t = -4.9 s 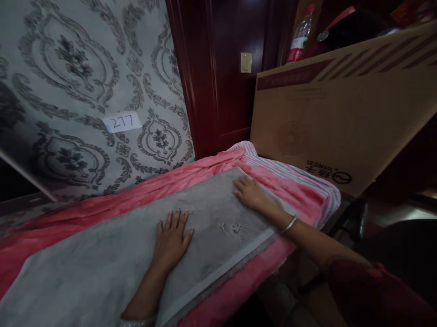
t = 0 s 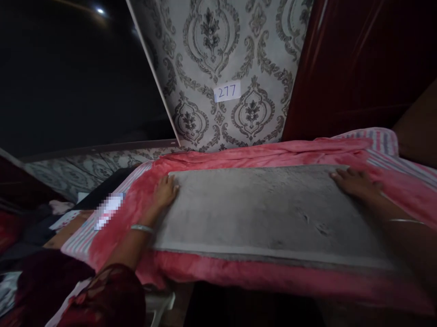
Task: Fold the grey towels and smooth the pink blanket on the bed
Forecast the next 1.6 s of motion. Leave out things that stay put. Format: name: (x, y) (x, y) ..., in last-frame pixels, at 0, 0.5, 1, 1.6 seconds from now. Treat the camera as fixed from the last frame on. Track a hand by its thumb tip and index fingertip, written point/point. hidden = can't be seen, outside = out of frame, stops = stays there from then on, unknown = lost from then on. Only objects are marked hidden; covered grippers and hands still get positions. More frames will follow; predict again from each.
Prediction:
left hand: (177, 186)/(173, 177) (180, 220)/(178, 204) (214, 240)/(216, 224) (222, 247)/(231, 243)
right hand: (329, 172)/(332, 169) (260, 225)/(253, 210) (261, 248)/(255, 229) (262, 249)/(254, 243)

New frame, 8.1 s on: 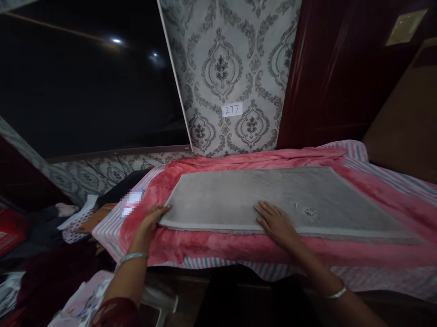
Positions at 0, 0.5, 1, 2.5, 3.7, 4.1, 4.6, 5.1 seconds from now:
grey towel: (258, 198) (268, 196) (276, 196) (277, 197) (283, 200) stops
left hand: (172, 207)/(169, 211) (194, 187)/(194, 189) (239, 211)/(241, 207) (216, 203)/(214, 200) (224, 207)/(223, 199) (228, 211)/(227, 202) (229, 188)/(226, 179) (236, 185)/(232, 177)
right hand: (257, 218)/(252, 207) (257, 216)/(252, 206) (258, 214)/(254, 202) (258, 188)/(251, 175) (271, 191)/(267, 177) (276, 193)/(268, 182) (271, 191)/(268, 182) (275, 192)/(269, 182)

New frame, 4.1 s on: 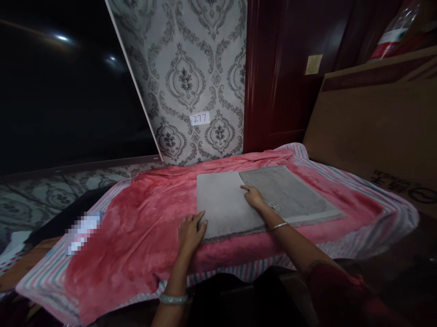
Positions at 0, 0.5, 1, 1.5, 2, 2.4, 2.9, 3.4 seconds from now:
left hand: (204, 221)/(203, 212) (204, 197)/(201, 188) (211, 193)/(207, 186) (212, 188)/(209, 185) (218, 185)/(213, 179) (234, 182)/(234, 177) (241, 182)/(239, 176) (242, 182)/(239, 176)
right hand: (247, 196)/(240, 187) (242, 194)/(239, 187) (246, 195)/(241, 186) (246, 194)/(241, 186) (244, 194)/(240, 185) (246, 202)/(245, 190) (255, 212)/(247, 203) (265, 222)/(255, 214)

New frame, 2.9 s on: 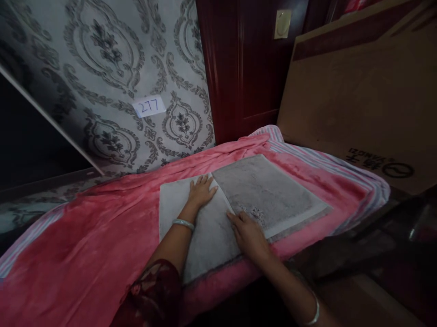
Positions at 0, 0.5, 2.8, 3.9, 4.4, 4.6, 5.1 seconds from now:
grey towel: (231, 209) (231, 209) (233, 211) (176, 251) (178, 244) stops
left hand: (216, 187)/(213, 178) (217, 187)/(213, 178) (175, 199)/(174, 196) unknown
right hand: (235, 226)/(224, 215) (248, 241)/(235, 230) (218, 258)/(199, 234) (149, 316)/(144, 292) (226, 217)/(222, 202) (229, 204)/(227, 192) (227, 172)/(229, 174)

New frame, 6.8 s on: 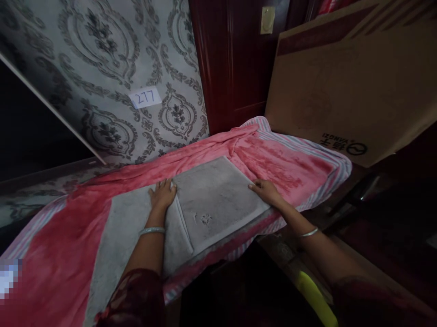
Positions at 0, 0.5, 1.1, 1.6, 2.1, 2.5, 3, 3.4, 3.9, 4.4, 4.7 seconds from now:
grey towel: (186, 216) (186, 216) (186, 216) (184, 218) (185, 213) (183, 214) (175, 228) (157, 234) (161, 227) stops
left hand: (174, 185)/(171, 178) (169, 181)/(169, 181) (168, 179)/(170, 181) (166, 177)/(169, 177) (166, 176)/(167, 176) (184, 200)/(174, 190) (169, 196)/(172, 191) unknown
right hand: (249, 185)/(252, 191) (248, 187)/(251, 192) (249, 186)/(252, 192) (249, 186)/(252, 192) (249, 186)/(251, 191) (248, 186)/(250, 191) (226, 183)/(219, 177) (136, 253)/(127, 253) (200, 201)/(193, 200) (200, 206)/(195, 206) (192, 201)/(188, 199)

